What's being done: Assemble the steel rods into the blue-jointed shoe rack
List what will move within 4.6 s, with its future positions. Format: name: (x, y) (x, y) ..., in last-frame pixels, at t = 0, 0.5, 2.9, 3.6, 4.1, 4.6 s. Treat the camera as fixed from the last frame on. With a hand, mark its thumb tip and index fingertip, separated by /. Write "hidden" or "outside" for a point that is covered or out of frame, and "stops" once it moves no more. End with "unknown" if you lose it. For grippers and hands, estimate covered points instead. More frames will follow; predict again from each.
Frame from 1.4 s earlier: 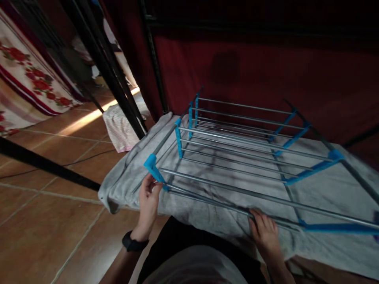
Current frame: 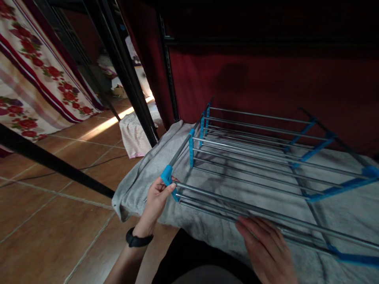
steel shoe rack with blue joints: (252, 168) (248, 168) (258, 163) (251, 169) (254, 170) (247, 165)
left hand: (176, 184)/(174, 180) (167, 181)/(172, 179) unknown
right hand: (251, 241)/(235, 228) (233, 209)/(220, 196) (235, 206)/(234, 194) (250, 231)/(239, 220) (239, 230)/(231, 221) (235, 227)/(230, 222)

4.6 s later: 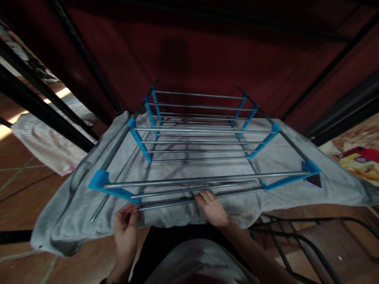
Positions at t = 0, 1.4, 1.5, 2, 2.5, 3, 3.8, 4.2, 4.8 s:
left hand: (139, 209)/(135, 206) (144, 207)/(143, 208) (139, 208)/(136, 206) (141, 204)/(145, 201) (141, 205)/(145, 201) (143, 205)/(145, 201) (134, 198)/(133, 192) (134, 198)/(132, 191) (131, 198)/(129, 191)
right hand: (201, 202)/(196, 200) (188, 201)/(181, 197) (187, 201)/(181, 197) (186, 201)/(181, 197) (186, 200)/(181, 197) (185, 200)/(180, 197) (197, 191)/(188, 187) (198, 188)/(189, 185) (192, 196)/(187, 189)

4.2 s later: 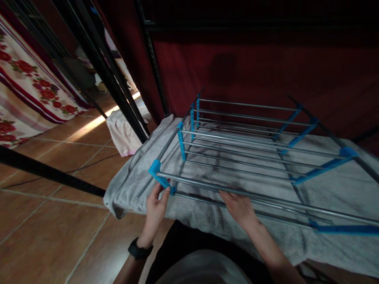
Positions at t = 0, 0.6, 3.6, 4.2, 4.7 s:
steel shoe rack with blue joints: (240, 158) (238, 159) (248, 148) (251, 148) (257, 148)
steel rod: (237, 197) (238, 203) (243, 199) (244, 196) (248, 194)
left hand: (170, 188)/(169, 182) (169, 187)/(168, 181) (289, 211)/(310, 213) (326, 221)/(348, 220) (335, 218)/(358, 219)
right hand: (227, 197)/(217, 191) (221, 203)/(216, 195) outside/(350, 218) (376, 216)/(352, 220) unknown

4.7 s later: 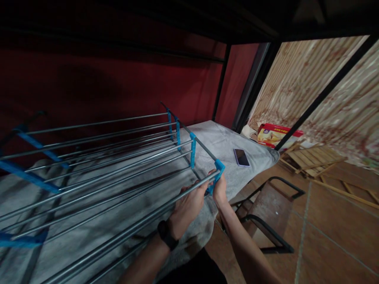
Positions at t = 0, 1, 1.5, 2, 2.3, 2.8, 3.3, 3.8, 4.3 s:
steel shoe rack with blue joints: (127, 174) (127, 176) (123, 182) (131, 184) (124, 190) (94, 203) (106, 197) stops
steel rod: (148, 223) (146, 226) (147, 233) (143, 232) (143, 236) (119, 257) (130, 246) stops
left hand: (203, 190)/(212, 180) (205, 190)/(213, 178) (206, 190)/(212, 178) (171, 221)/(179, 209) (147, 245)/(153, 233) outside outside outside outside

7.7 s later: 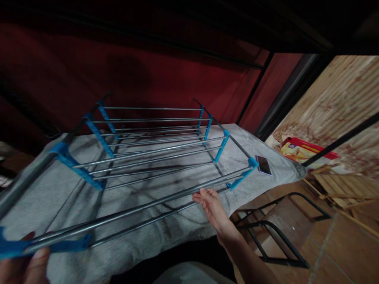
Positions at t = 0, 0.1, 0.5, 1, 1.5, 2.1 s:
steel rod: (172, 200) (168, 202) (179, 201) (180, 199) stops

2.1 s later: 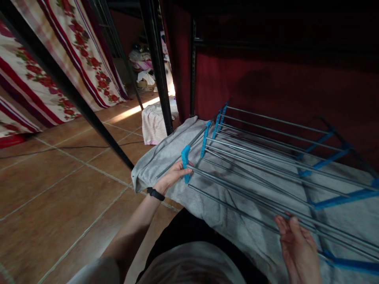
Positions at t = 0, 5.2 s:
left hand: (193, 170)/(193, 168) (191, 163)/(192, 159)
right hand: (291, 220)/(289, 223) (325, 245)/(333, 242)

